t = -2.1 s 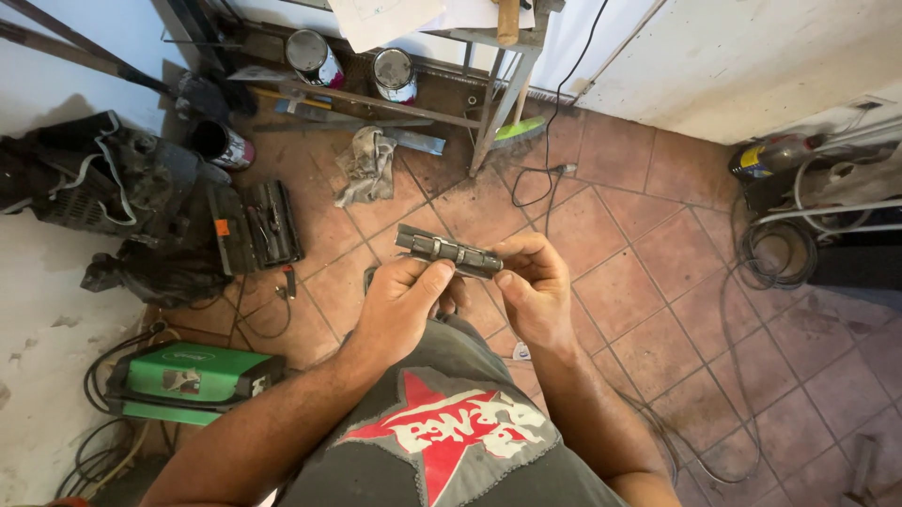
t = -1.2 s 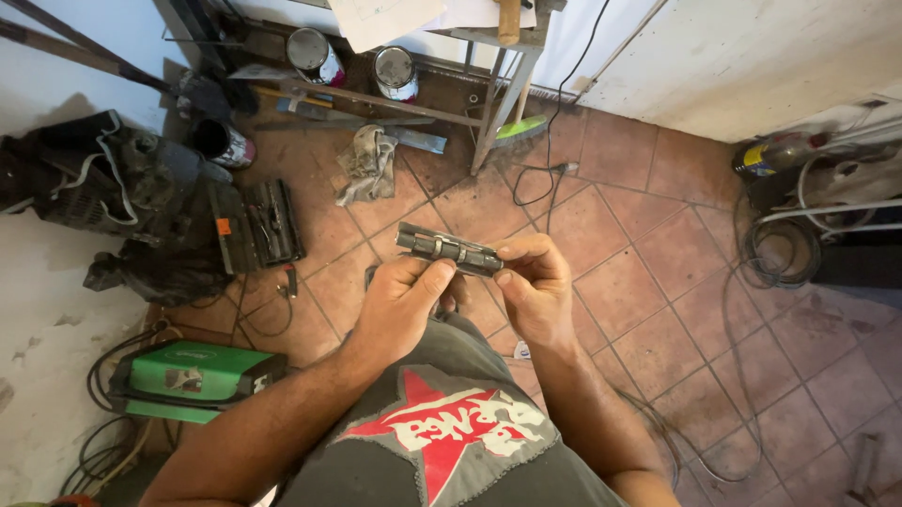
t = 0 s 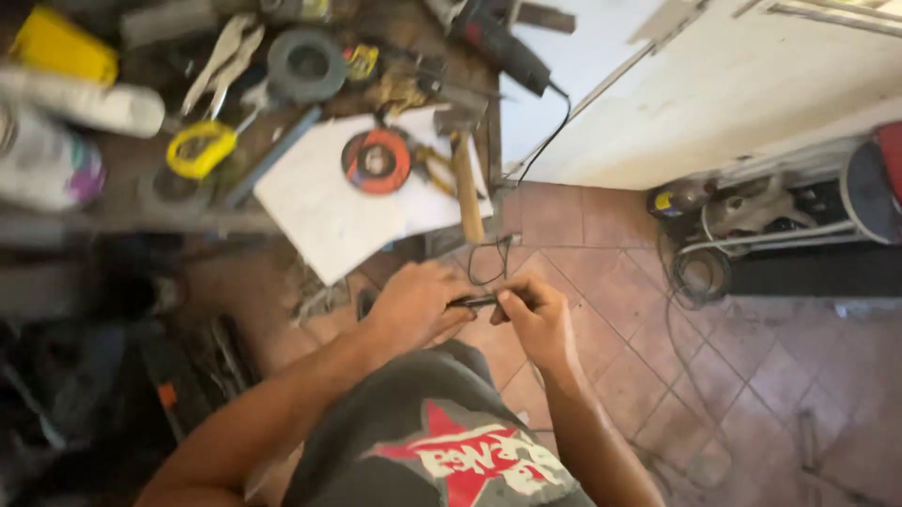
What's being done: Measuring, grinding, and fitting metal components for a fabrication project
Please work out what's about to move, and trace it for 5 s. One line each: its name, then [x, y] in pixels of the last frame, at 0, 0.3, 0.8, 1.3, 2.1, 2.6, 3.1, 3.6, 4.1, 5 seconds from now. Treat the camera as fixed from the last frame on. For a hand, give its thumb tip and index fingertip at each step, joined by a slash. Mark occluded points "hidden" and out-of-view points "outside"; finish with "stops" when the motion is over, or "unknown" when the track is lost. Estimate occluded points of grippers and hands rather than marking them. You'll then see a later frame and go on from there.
small metal lock body: [469, 301] [488, 212] [531, 173] [517, 186] [517, 193] [525, 192] [525, 190] [527, 186] [527, 179] [521, 174]
black angle grinder: [496, 45] [496, 45] [500, 32] [624, 75] [682, 283] [611, 271] [583, 260] [574, 255] [575, 251] [572, 244]
left hand: [475, 311]/[470, 299] [490, 220]/[488, 211] [532, 189]/[529, 165] [522, 183]/[521, 173] [508, 202]/[510, 181] [522, 194]/[511, 195] [517, 192]/[508, 200] [518, 185]/[512, 192] [522, 172]/[514, 179] [517, 164]/[511, 173]
right hand: [502, 294]/[497, 291] [538, 204]/[537, 201] [510, 79]/[530, 52] [611, 133]/[622, 100] [698, 292]/[674, 270] [629, 251]/[622, 238] [601, 235]/[590, 235] [593, 231]/[582, 233] [596, 231]/[585, 234] [587, 217]/[579, 219]

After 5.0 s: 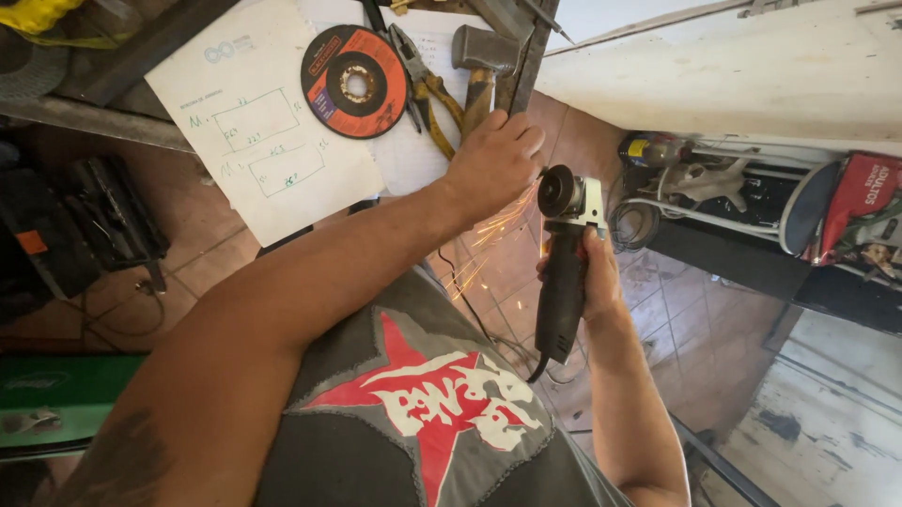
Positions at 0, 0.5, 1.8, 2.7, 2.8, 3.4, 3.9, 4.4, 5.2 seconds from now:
small metal lock body: [538, 172] [539, 176] [540, 172] [538, 171] [538, 171] [539, 174] [542, 172] [541, 169] [556, 194]
black angle grinder: [564, 265] [569, 273] [573, 258] [568, 281] [571, 275] [570, 263] [572, 258] [552, 282] [571, 263]
left hand: [538, 157]/[527, 164] [533, 164]/[524, 171] [537, 163]/[523, 171] [538, 166]/[526, 171] [535, 160]/[526, 165] [535, 161]/[526, 167] [539, 161]/[526, 169] [541, 160]/[525, 165] [544, 208]/[548, 188]
right hand: [587, 229]/[575, 221] [598, 242]/[580, 236] [597, 222]/[585, 217] [587, 247]/[578, 236] [596, 243]/[585, 236] [594, 228]/[584, 214] [585, 216]/[574, 224] [547, 243]/[561, 223] [593, 248]/[583, 231]

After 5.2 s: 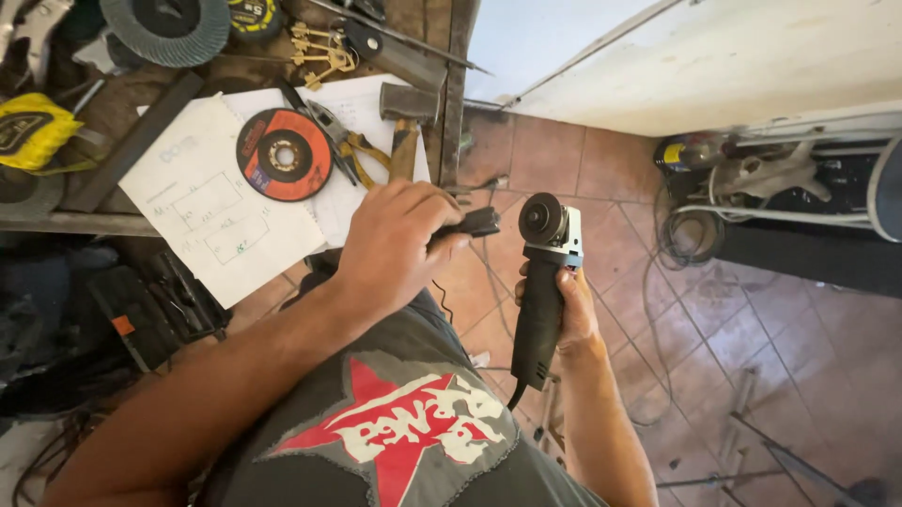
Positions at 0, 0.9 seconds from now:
small metal lock body: [468, 225] [465, 248]
black angle grinder: [543, 292] [530, 165]
left hand: [463, 241]/[453, 221] [496, 261]/[493, 244]
right hand: [561, 273]/[553, 256] [509, 188]/[509, 171]

